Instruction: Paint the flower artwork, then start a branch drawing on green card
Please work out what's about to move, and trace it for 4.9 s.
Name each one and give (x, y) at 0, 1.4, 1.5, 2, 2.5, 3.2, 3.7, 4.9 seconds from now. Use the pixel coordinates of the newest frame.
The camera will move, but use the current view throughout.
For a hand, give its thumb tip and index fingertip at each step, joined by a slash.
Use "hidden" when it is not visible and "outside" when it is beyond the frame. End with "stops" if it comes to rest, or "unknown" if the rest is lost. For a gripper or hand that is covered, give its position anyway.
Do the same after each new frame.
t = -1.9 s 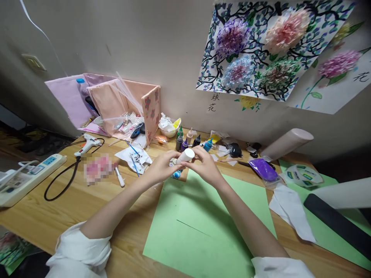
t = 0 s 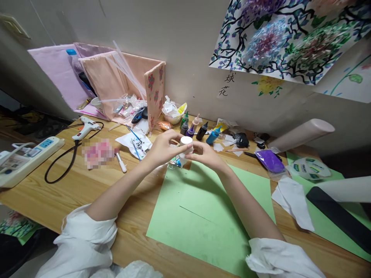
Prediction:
white paint bottle: (186, 144) (183, 144) (183, 142) (188, 148) (202, 142) (187, 150) stops
left hand: (192, 146)/(187, 143) (192, 150)/(190, 142) (192, 150)/(190, 142) (196, 155)/(194, 150) (195, 154)/(194, 127) (190, 155)/(190, 146) (190, 156)/(190, 142) (185, 155)/(185, 151)
right hand: (185, 156)/(181, 147) (185, 158)/(185, 135) (190, 156)/(191, 131) (193, 156)/(184, 144) (188, 152)/(187, 142) (180, 158)/(181, 151) (183, 156)/(185, 152) (183, 157)/(189, 158)

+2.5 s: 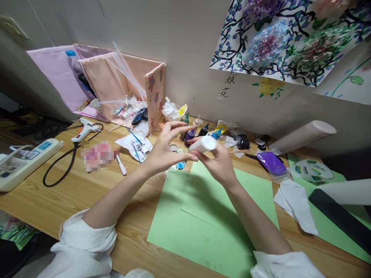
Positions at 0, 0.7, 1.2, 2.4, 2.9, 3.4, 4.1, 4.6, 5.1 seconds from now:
white paint bottle: (203, 144) (187, 152) (188, 150) (188, 152) (188, 152) (201, 147) (216, 153) (205, 138) (204, 139)
left hand: (196, 156)/(195, 129) (191, 158)/(190, 148) (191, 158)/(191, 144) (186, 157)/(186, 153) (186, 156)/(186, 152) (183, 139)/(187, 136) (223, 158)/(215, 155) (198, 136)/(194, 134) (188, 131)/(183, 125)
right hand: (189, 154)/(188, 144) (180, 160)/(181, 153) (184, 158)/(186, 153) (184, 158)/(190, 160) (184, 159)/(188, 158) (195, 153)/(197, 148) (214, 161)/(210, 155) (201, 145)/(204, 140) (201, 146)/(204, 139)

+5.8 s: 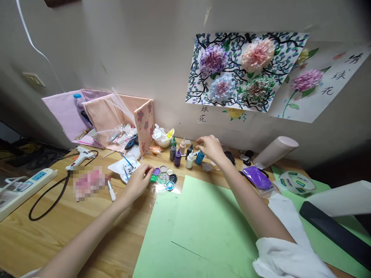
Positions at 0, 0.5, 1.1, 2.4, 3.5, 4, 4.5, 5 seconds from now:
peach paint bottle: (183, 147) (183, 147) (183, 147) (183, 147) (183, 147) (183, 147) (181, 146) (186, 140)
flower-shaped paint palette: (164, 179) (164, 179) (164, 179) (164, 179) (164, 179) (160, 180) (160, 184) (156, 186)
left hand: (154, 169)/(155, 172) (156, 189)/(154, 189) (152, 189)/(152, 196) (160, 196)/(160, 192) (160, 195)/(161, 194) (155, 195)/(157, 198) (145, 191)/(148, 195) (152, 185)/(154, 177)
right hand: (197, 146)/(196, 144) (199, 142)/(196, 142) (179, 166)/(184, 162) (178, 167)/(179, 164) (192, 166)/(195, 160) (195, 155)/(197, 152) (182, 151)/(181, 146) (189, 143)/(191, 136)

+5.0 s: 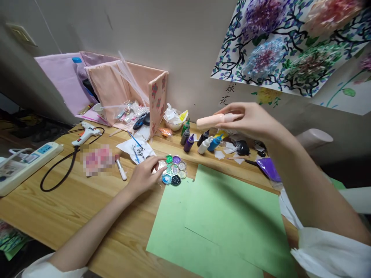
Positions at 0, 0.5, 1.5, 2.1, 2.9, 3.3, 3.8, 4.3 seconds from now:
peach paint bottle: (211, 121) (191, 157) (190, 162) (194, 159) (195, 160) (193, 162) stops
flower-shaped paint palette: (172, 170) (177, 179) stops
left hand: (166, 168)/(168, 160) (200, 165)/(196, 156) (195, 168)/(188, 165) (200, 164)/(192, 156) (198, 169)/(197, 158) (198, 170)/(194, 160) stops
right hand: (215, 125)/(215, 118) (190, 169)/(188, 157) (188, 169)/(184, 163) (192, 167)/(187, 161) (189, 168)/(190, 160) (202, 176)/(196, 150) (200, 184)/(192, 152) (197, 185)/(192, 153)

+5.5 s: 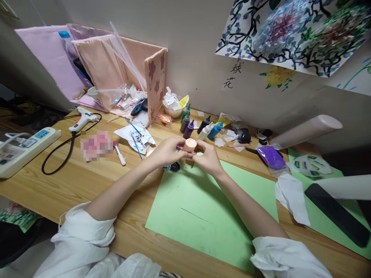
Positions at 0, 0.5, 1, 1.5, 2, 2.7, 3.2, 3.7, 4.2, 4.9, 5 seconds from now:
peach paint bottle: (190, 146) (190, 147) (191, 148) (190, 149) (193, 145) (193, 148) (185, 153) stops
left hand: (191, 155)/(192, 149) (189, 153)/(189, 150) (188, 152)/(187, 151) (184, 151)/(184, 154) (200, 152)/(200, 145) (200, 157)/(196, 145) (193, 155)/(192, 148) (193, 159)/(192, 156) (194, 159)/(190, 147) (190, 161)/(191, 153) (190, 161)/(190, 154)
right hand: (189, 154)/(188, 150) (189, 154)/(187, 151) (190, 154)/(186, 151) (190, 155)/(186, 152) (190, 153)/(186, 148) (186, 156)/(183, 149) (196, 174)/(189, 143) (195, 174)/(185, 148) (187, 166)/(183, 156) (186, 161)/(183, 154) (187, 161)/(182, 154)

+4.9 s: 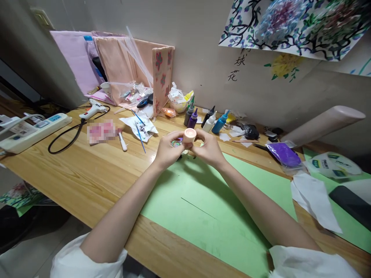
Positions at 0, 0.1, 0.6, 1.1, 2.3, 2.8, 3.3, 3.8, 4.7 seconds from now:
peach paint bottle: (189, 137) (189, 138) (189, 138) (189, 138) (210, 119) (191, 127) (184, 132) (190, 131) (189, 134)
left hand: (191, 143)/(192, 136) (191, 143)/(192, 137) (190, 143)/(191, 138) (189, 142)/(190, 138) (153, 130)/(161, 130) (153, 131)/(161, 132) (185, 140)/(185, 138) (187, 142)/(184, 133) (189, 144)/(188, 131)
right hand: (188, 145)/(184, 138) (188, 145)/(184, 138) (190, 145)/(184, 140) (189, 145)/(185, 142) (190, 115)/(194, 125) (181, 124)/(187, 134) (180, 135)/(179, 130) (185, 139)/(185, 133) (191, 139)/(184, 135)

